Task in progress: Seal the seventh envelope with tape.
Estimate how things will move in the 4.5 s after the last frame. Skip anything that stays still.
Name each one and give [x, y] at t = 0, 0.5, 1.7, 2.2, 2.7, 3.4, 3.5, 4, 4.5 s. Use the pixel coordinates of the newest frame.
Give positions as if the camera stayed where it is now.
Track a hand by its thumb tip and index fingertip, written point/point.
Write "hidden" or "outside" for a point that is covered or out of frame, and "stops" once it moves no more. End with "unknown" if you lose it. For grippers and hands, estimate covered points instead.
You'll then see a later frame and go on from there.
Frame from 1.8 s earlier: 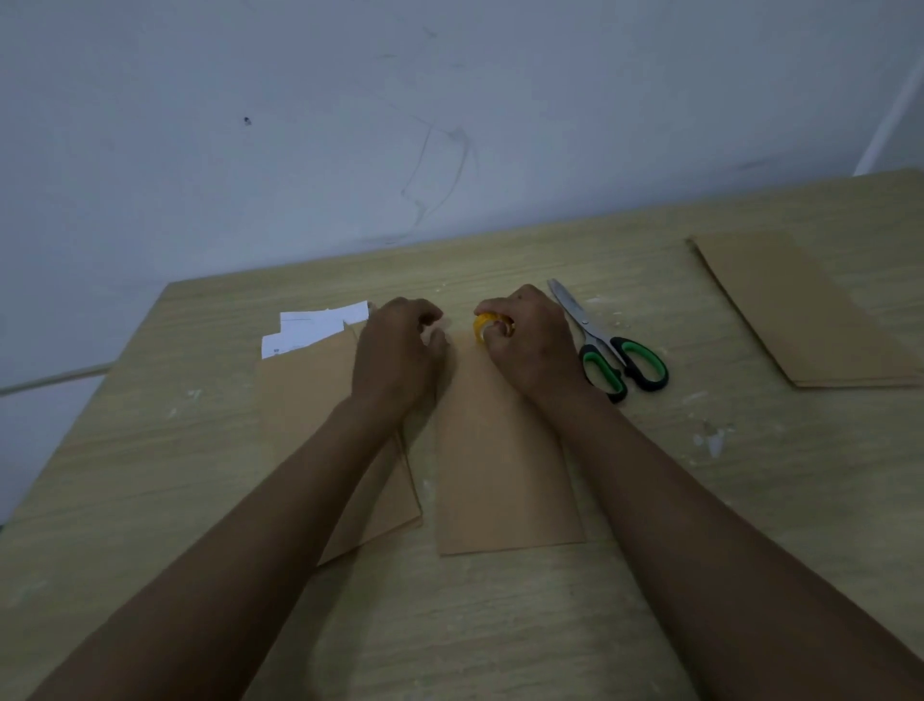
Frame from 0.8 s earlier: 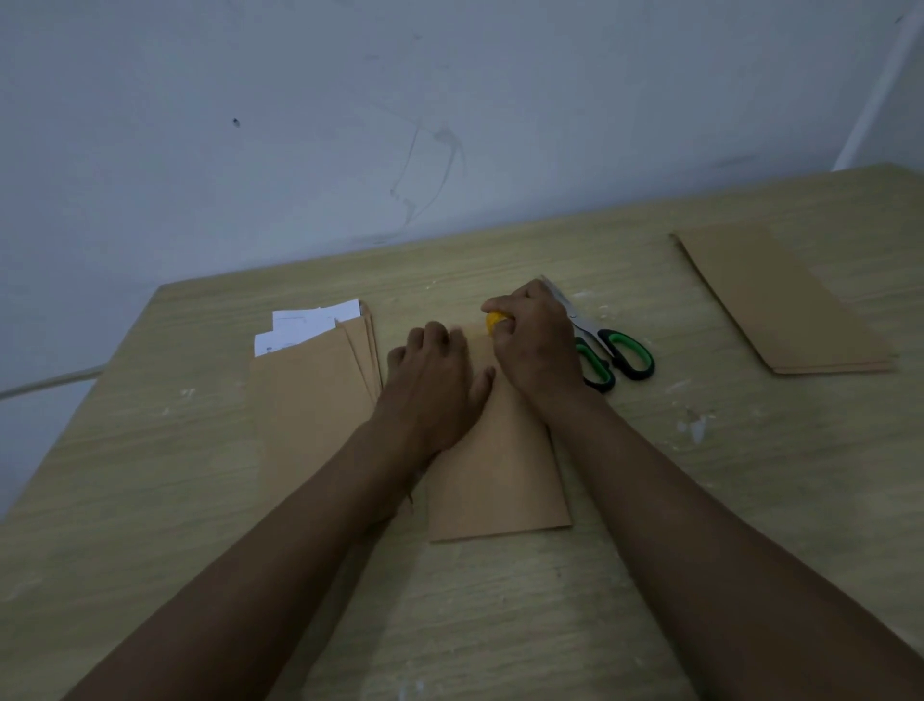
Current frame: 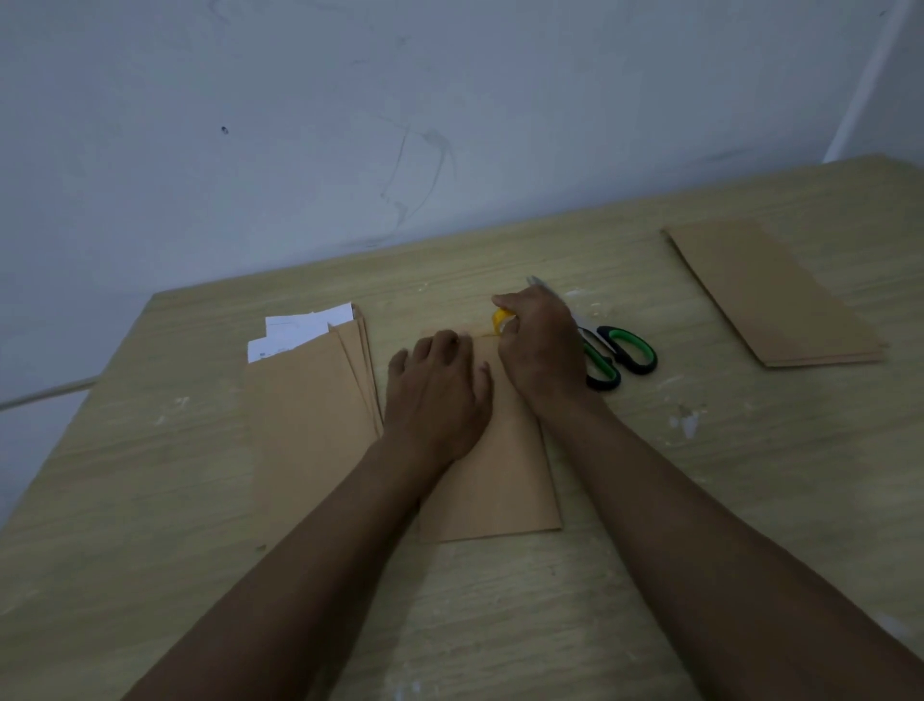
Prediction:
yellow tape roll: [505, 321] [505, 319] [521, 312] [512, 310] [525, 300] [515, 303] [514, 304] [533, 289] [521, 282]
brown envelope: [487, 441] [487, 443] [462, 441] stops
left hand: [485, 366]/[463, 345] [492, 362]/[475, 324] [478, 358]/[465, 339] [496, 355]/[478, 336] [504, 359]/[479, 334] [498, 351]/[484, 336] [499, 353]/[487, 333] [507, 350]/[488, 333] [509, 344]/[487, 338]
right hand: [520, 320]/[502, 291] [520, 322]/[499, 293] [535, 305]/[523, 280] [518, 303]/[514, 282] [533, 295]/[526, 276] [524, 295]/[516, 278] [524, 296]/[516, 277] [544, 284]/[530, 264] [529, 279]/[533, 263]

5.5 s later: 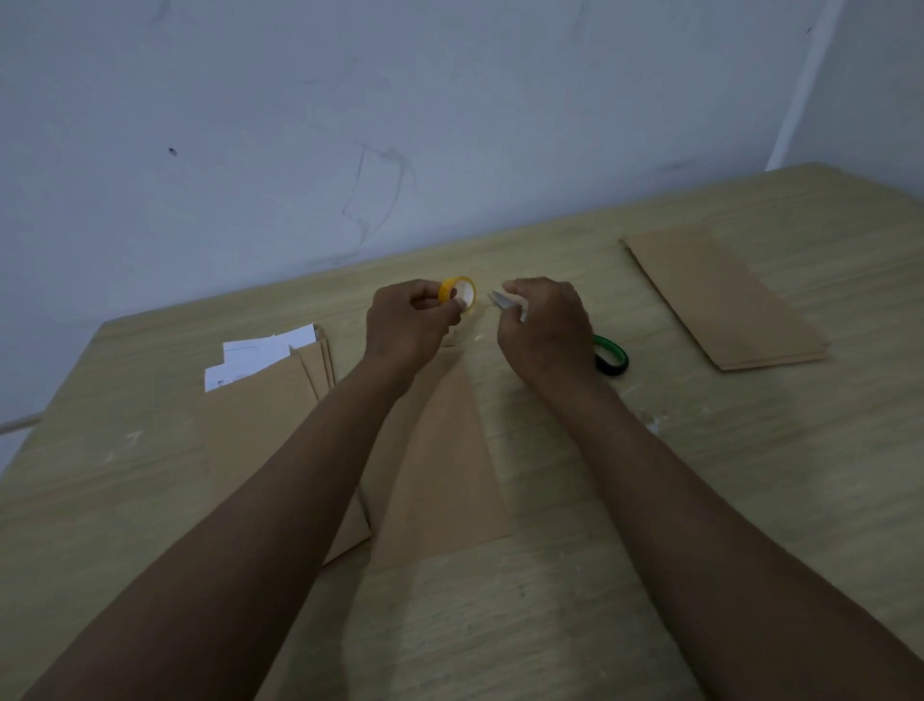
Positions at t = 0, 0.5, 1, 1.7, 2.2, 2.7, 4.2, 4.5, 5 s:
yellow tape roll: [458, 295] [468, 278] [432, 271] [421, 273] [417, 277] [415, 271] [441, 290] [409, 284] [392, 264]
green and black scissors: [598, 351] [579, 338] [535, 319] [488, 356] [474, 350] [478, 347] [546, 323] stops
brown envelope: [430, 455] [430, 455] [437, 439] [441, 436] [442, 438] [445, 435] [465, 398] stops
left hand: [462, 302]/[460, 300] [472, 282]/[468, 289] [437, 275]/[429, 279] [426, 272]/[419, 276] [427, 277]/[422, 280] [427, 275]/[422, 278] [455, 293]/[451, 301] [417, 310]/[421, 296] [387, 307]/[381, 290]
right hand: [514, 304]/[506, 283] [551, 356]/[577, 331] [512, 336]/[529, 332] [465, 386]/[496, 362] [459, 378]/[483, 346] [476, 365]/[489, 358] [451, 284]/[457, 258] [410, 282]/[408, 264] [395, 259]/[393, 243]

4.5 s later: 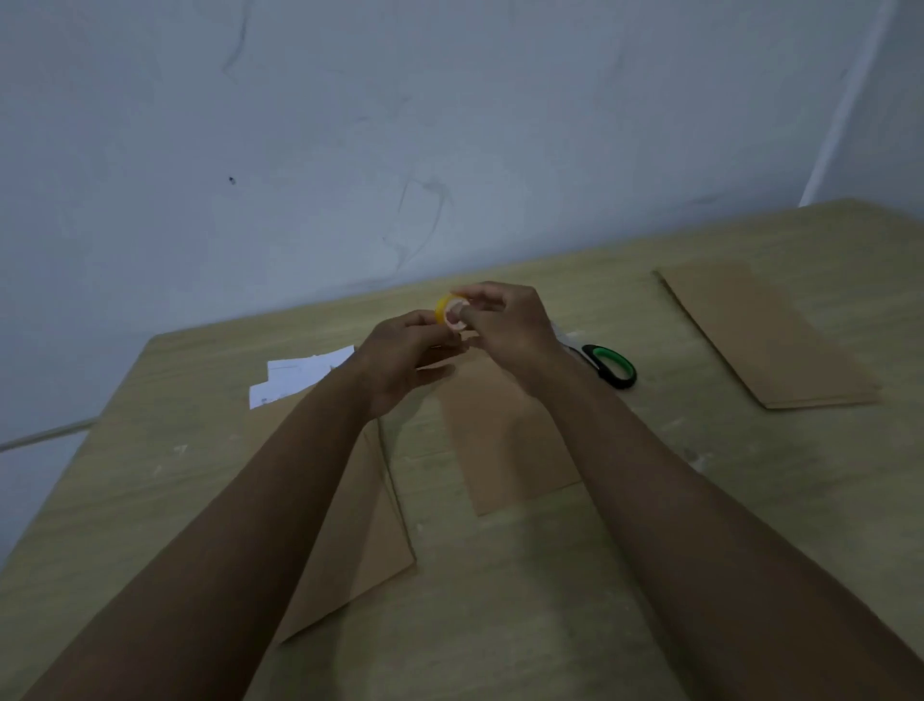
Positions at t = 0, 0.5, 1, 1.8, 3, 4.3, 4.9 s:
yellow tape roll: [452, 312] [434, 291] [442, 301] [439, 312] hidden [442, 313] [442, 313]
brown envelope: [507, 423] [507, 423] [507, 423] [507, 423] [482, 364] [776, 330] [754, 340]
left hand: [458, 337]/[462, 324] [428, 333]/[422, 316] [413, 335]/[397, 314] [408, 331]/[375, 324] [418, 292]/[399, 274] [701, 323]/[697, 321] [523, 286]/[506, 266]
right hand: [452, 310]/[450, 292] [437, 286]/[435, 271] [447, 296]/[441, 289] [445, 296]/[441, 290] [491, 322]/[529, 266] [759, 306]/[777, 285] [559, 281]/[561, 263]

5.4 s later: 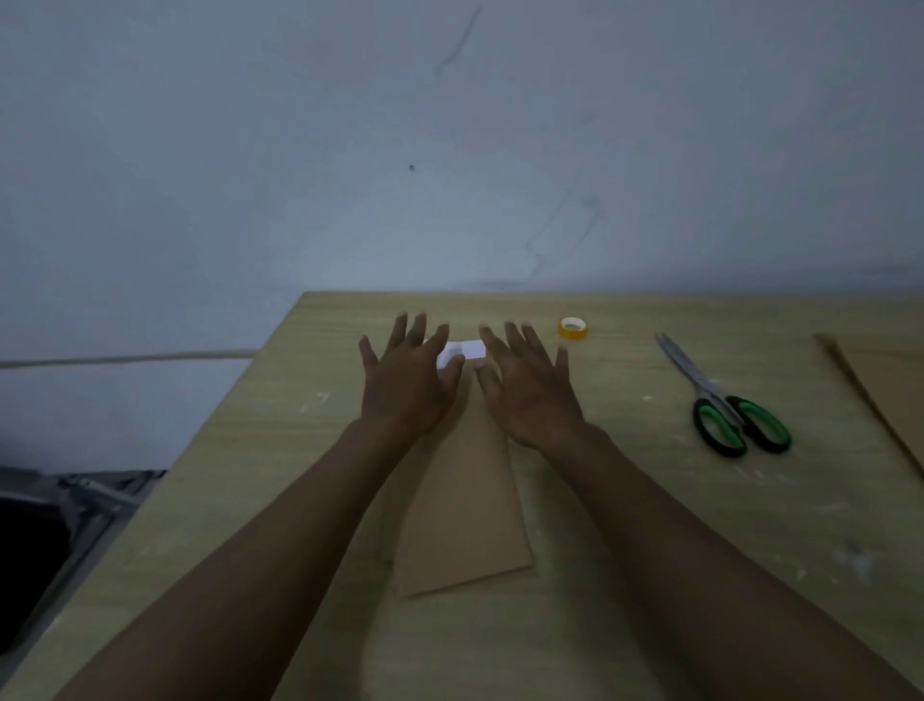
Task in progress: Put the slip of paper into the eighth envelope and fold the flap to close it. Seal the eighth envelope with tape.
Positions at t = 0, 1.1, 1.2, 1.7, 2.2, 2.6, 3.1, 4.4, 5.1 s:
brown envelope: [461, 470] [436, 475] [477, 471] [563, 452] [593, 449] [605, 441] [599, 445] [634, 502] [637, 521]
white paper slip: [456, 354] [435, 345] [452, 335] [549, 310] [580, 308] hidden hidden hidden hidden
left hand: [457, 351]/[443, 319] [408, 364]/[373, 321] [406, 342]/[387, 319] [518, 314]/[532, 321] [553, 303]/[565, 315] [558, 293]/[569, 311] [550, 301]/[561, 315] [563, 369]/[573, 363] [562, 358]/[555, 350]
right hand: [482, 359]/[485, 322] [472, 354]/[473, 317] [490, 344]/[490, 309] [564, 306]/[564, 293] [609, 307]/[594, 304] [600, 305]/[601, 313] [617, 289]/[596, 327] [650, 377]/[621, 371] [613, 333]/[605, 341]

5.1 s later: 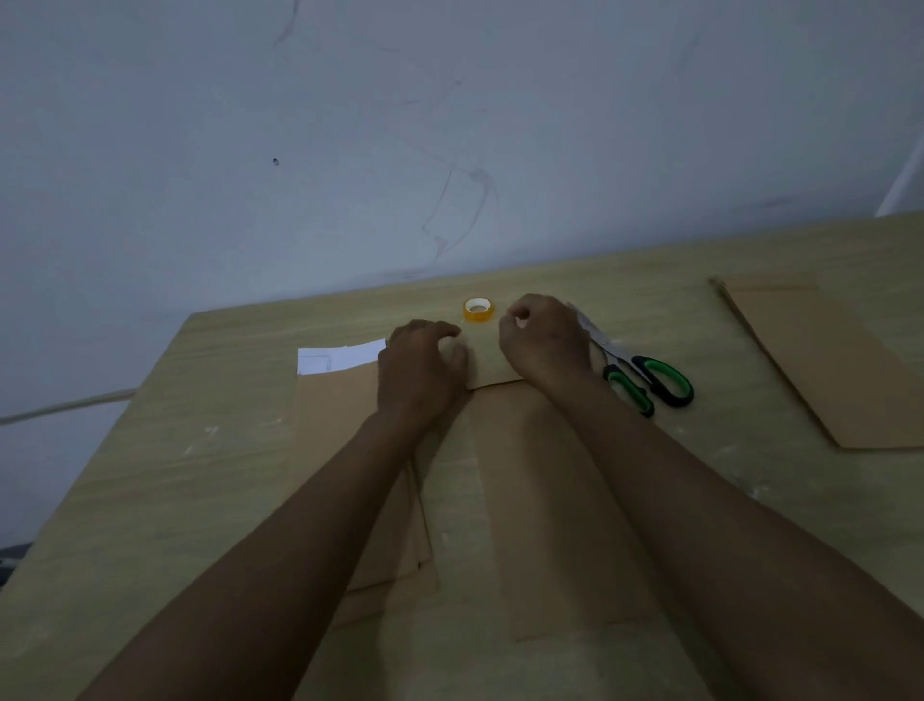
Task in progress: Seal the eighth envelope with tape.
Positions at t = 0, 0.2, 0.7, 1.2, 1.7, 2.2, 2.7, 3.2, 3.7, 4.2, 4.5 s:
yellow tape roll: [478, 309] [478, 309] [474, 308] [477, 264] [505, 270] [520, 349] [519, 364] [524, 367] stops
left hand: [462, 345]/[458, 336] [461, 323]/[450, 314] [451, 311]/[449, 299] [446, 292]/[472, 288] [479, 317]/[485, 318] [478, 364]/[482, 366] [472, 382]/[466, 386] [483, 388]/[470, 388] [480, 391]/[467, 385] [474, 389]/[471, 382] [505, 403]/[496, 411]
right hand: [510, 311]/[506, 319] [483, 294]/[495, 291] [474, 297]/[478, 294] [484, 255]/[482, 249] [512, 261]/[513, 253] [530, 341]/[528, 333] [529, 358]/[527, 351] [525, 362]/[525, 357] [528, 367]/[522, 363] stops

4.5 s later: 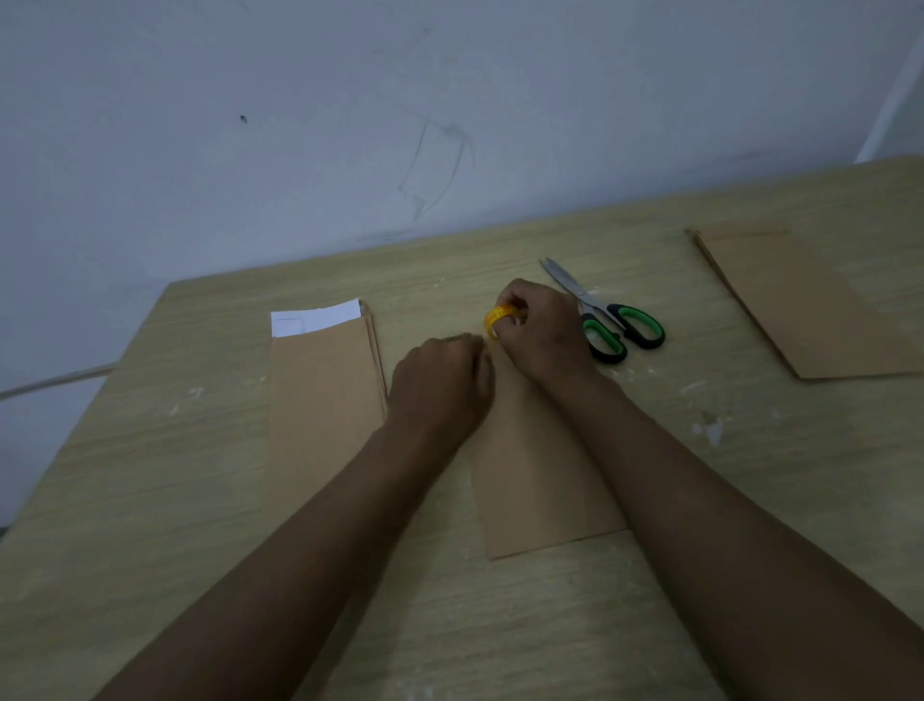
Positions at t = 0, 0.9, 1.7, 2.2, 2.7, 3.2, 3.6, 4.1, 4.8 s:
yellow tape roll: [502, 321] [521, 317] [541, 316] [552, 315] [556, 311] [556, 310] [573, 305] [569, 310] [575, 302]
brown envelope: [530, 444] [535, 447] [532, 447] [530, 449] [512, 457] stops
left hand: [483, 352]/[475, 361] [516, 360]/[485, 358] [520, 360]/[498, 330] [523, 370]/[494, 345] [523, 371]/[508, 327] [533, 370]/[517, 329] [553, 365]/[526, 323] [548, 364]/[525, 326] [555, 364]/[533, 334]
right hand: [503, 318]/[497, 316] [528, 309]/[513, 296] [553, 314]/[534, 297] [566, 312]/[551, 289] [570, 310]/[551, 292] [567, 306]/[548, 285] [587, 303]/[568, 285] [581, 307]/[560, 289] [587, 299]/[563, 276]

